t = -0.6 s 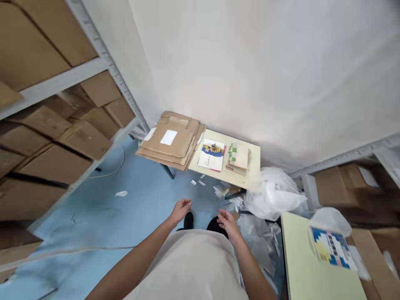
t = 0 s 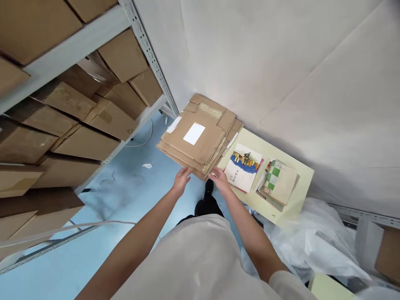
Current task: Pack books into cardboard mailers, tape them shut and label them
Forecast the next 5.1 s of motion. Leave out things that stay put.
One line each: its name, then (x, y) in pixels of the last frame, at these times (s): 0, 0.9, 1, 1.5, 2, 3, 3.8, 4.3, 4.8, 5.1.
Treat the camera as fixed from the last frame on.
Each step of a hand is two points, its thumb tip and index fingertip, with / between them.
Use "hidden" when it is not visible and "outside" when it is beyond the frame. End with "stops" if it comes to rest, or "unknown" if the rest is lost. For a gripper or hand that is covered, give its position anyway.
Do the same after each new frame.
brown cardboard mailer box with white labels: (194, 133) (185, 136) (178, 134) (217, 190) outside outside outside outside outside outside
right hand: (208, 174)/(212, 167) (201, 163)/(205, 160) (203, 170)/(211, 164) (274, 276)/(316, 279) outside outside outside outside outside outside

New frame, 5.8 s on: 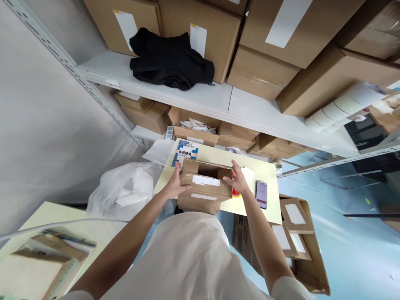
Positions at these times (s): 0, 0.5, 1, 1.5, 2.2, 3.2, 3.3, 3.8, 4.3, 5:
blue and orange tape dispenser: (236, 187) (236, 187) (236, 187) (235, 180) (216, 176) (222, 180) (223, 181) (223, 184) (247, 186) (246, 188)
left hand: (191, 186)/(174, 161) (199, 196)/(203, 173) (202, 193)/(202, 172) (199, 184)/(201, 174) (194, 169)/(197, 167) (178, 172)/(178, 176) (178, 174)/(179, 177) (196, 197)/(197, 167) (194, 200)/(194, 168) (230, 203)/(231, 175)
right hand: (224, 178)/(231, 161) (220, 185)/(223, 175) (238, 185)/(237, 185) (235, 188)/(235, 187) (222, 169)/(228, 179) (225, 174)/(235, 183) (225, 175)/(235, 184) (227, 177)/(235, 186) (249, 180)/(256, 188) (250, 184)/(255, 192)

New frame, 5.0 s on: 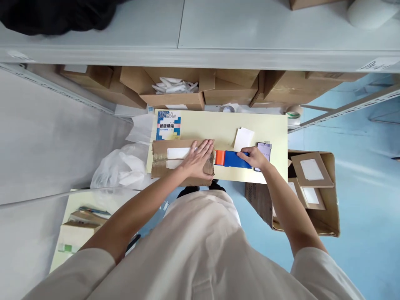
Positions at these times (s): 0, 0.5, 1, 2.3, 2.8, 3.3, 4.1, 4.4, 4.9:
brown cardboard mailer box with white labels: (183, 159) (183, 159) (184, 160) (177, 162) (184, 153) (179, 153) (192, 152) (195, 152) (200, 144)
blue and orange tape dispenser: (233, 159) (227, 159) (222, 160) (227, 174) stops
left hand: (213, 178)/(214, 146) (213, 176)/(216, 160) (214, 176)/(215, 159) (142, 164)/(160, 157) (161, 142)/(165, 135) (155, 166)/(160, 145) (178, 173)/(167, 146) (182, 186)/(168, 154) (183, 168)/(174, 138)
right hand: (237, 154)/(245, 161) (227, 155)/(235, 157) (220, 152)/(224, 151) (201, 181)/(209, 155) (209, 149)/(209, 141) (202, 169)/(210, 150) (216, 165)/(207, 133) (216, 153)/(213, 132) (224, 152)/(229, 129)

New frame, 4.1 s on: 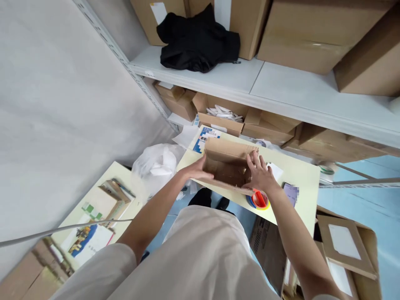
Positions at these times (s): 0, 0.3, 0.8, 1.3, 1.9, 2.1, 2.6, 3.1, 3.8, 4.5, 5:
brown cardboard mailer box with white labels: (226, 166) (227, 167) (233, 161) (237, 170) (237, 174) (238, 173) (235, 165) (231, 172) (230, 162) (229, 163) (225, 157)
book with blue, white and yellow cover: (205, 139) (205, 139) (205, 139) (205, 139) (210, 141) (209, 140) (189, 117) (244, 155) (225, 160) hidden hidden
white foam wrapping sheet: (186, 137) (186, 137) (186, 137) (183, 138) (205, 135) (208, 137) (191, 115) (245, 158) (225, 158) hidden hidden
left hand: (212, 178)/(207, 154) (206, 193)/(205, 160) (212, 177)/(215, 150) (188, 142)/(180, 143) (203, 144)/(196, 138) (207, 147)/(202, 140) (184, 130)/(184, 121) (226, 151)/(237, 147) (208, 163)/(214, 151) (213, 163)/(218, 149) (215, 170)/(220, 151)
right hand: (243, 184)/(245, 154) (244, 175)/(248, 156) (253, 176)/(263, 158) (253, 181)/(265, 164) (253, 181)/(265, 166) (253, 182)/(265, 166) (252, 180)/(263, 163) (253, 180)/(260, 169) (248, 183)/(257, 173) (244, 176)/(250, 170) (247, 174)/(251, 170)

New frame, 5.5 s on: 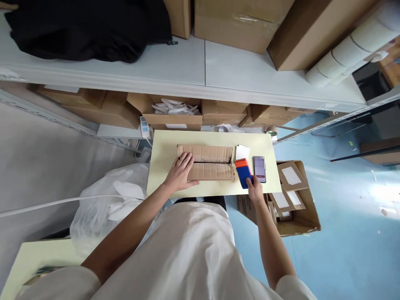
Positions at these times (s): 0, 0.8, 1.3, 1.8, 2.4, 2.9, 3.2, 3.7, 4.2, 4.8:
blue and orange tape dispenser: (244, 173) (217, 157) (226, 156) (226, 158) (230, 158) (243, 160) (242, 159) (257, 161) (250, 167) (242, 173)
left hand: (199, 183)/(194, 158) (201, 152)/(203, 154) (174, 157)/(172, 157) (179, 165)/(170, 160) (196, 184)/(195, 149) (212, 183)/(209, 156) (227, 182)/(225, 156) (224, 183)/(222, 156) (231, 181)/(235, 163) (188, 179)/(172, 160)
right hand: (248, 178)/(248, 177) (221, 148)/(232, 155) (228, 149)/(240, 156) (229, 150)/(237, 157) (233, 151)/(241, 157) (243, 154)/(249, 162) (244, 154)/(249, 161) (257, 156)/(262, 163) unknown

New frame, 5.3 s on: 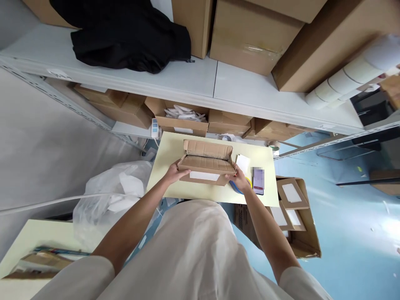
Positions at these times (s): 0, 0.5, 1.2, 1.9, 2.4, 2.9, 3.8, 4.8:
brown cardboard mailer box with white labels: (206, 163) (203, 166) (194, 161) (176, 172) (176, 172) (172, 168) (174, 166) (194, 156)
blue and orange tape dispenser: (238, 186) (238, 186) (240, 181) (251, 178) (250, 174) (228, 198) (219, 196) (228, 161)
left hand: (190, 171)/(188, 161) (187, 152)/(183, 160) (216, 150)/(212, 139) (251, 166)/(244, 167) (236, 163)/(234, 162) (213, 165)/(212, 164) (210, 159)/(207, 155) (216, 154)/(218, 142)

